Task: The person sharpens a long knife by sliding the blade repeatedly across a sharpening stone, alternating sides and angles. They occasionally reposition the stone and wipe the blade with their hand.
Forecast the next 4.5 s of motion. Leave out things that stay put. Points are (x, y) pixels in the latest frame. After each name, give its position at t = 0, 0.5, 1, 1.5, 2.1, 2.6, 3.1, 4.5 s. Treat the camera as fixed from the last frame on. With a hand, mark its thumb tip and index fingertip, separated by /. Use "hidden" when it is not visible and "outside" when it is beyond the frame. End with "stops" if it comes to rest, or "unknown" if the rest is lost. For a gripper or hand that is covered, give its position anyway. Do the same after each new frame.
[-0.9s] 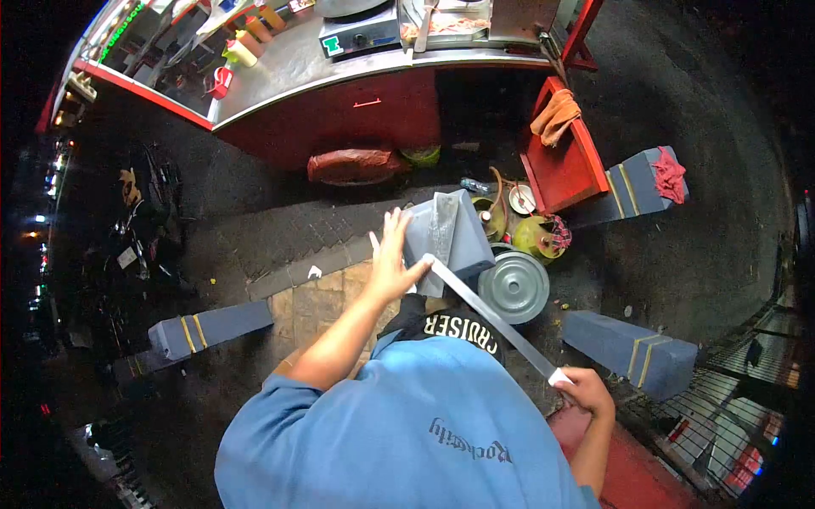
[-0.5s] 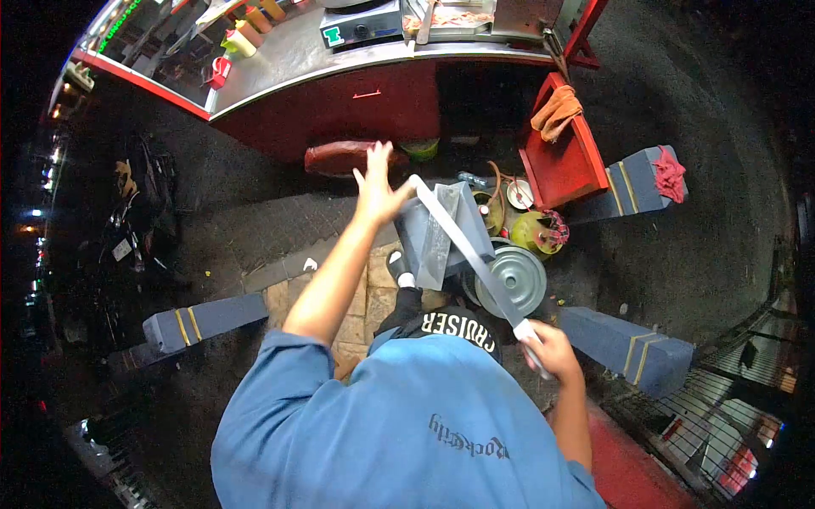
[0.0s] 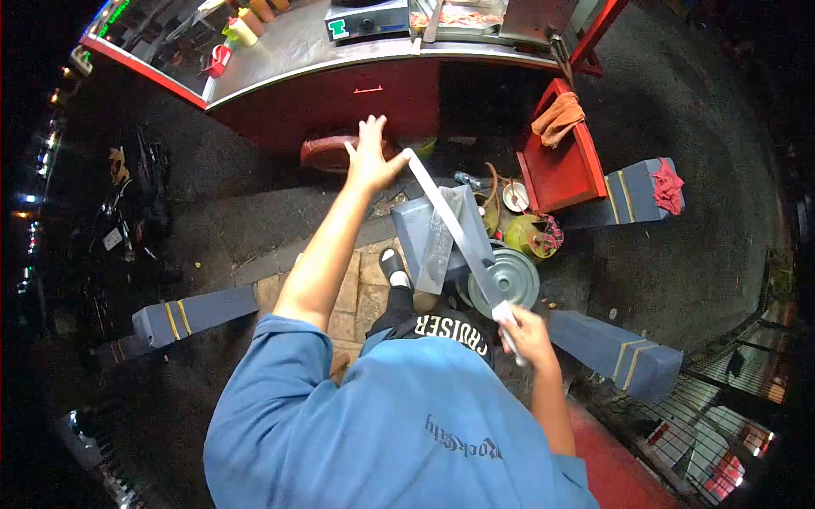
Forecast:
long knife with white handle: (466, 248) (460, 236) (469, 250) (490, 273) (486, 305) (472, 280) (464, 258) (450, 245)
left hand: (411, 162)/(384, 121) (402, 146)/(374, 108) (405, 163)/(385, 123) (386, 196)/(373, 177) (434, 221)/(415, 190) (412, 199)/(386, 172) (400, 183)/(381, 157) (380, 172)/(361, 150)
right hand: (503, 320)/(498, 313) (496, 307)/(492, 299) (509, 321)/(504, 313) (526, 355)/(539, 333) (521, 382)/(532, 368) (507, 350)/(523, 345) (504, 326)/(517, 321) (496, 308)/(510, 302)

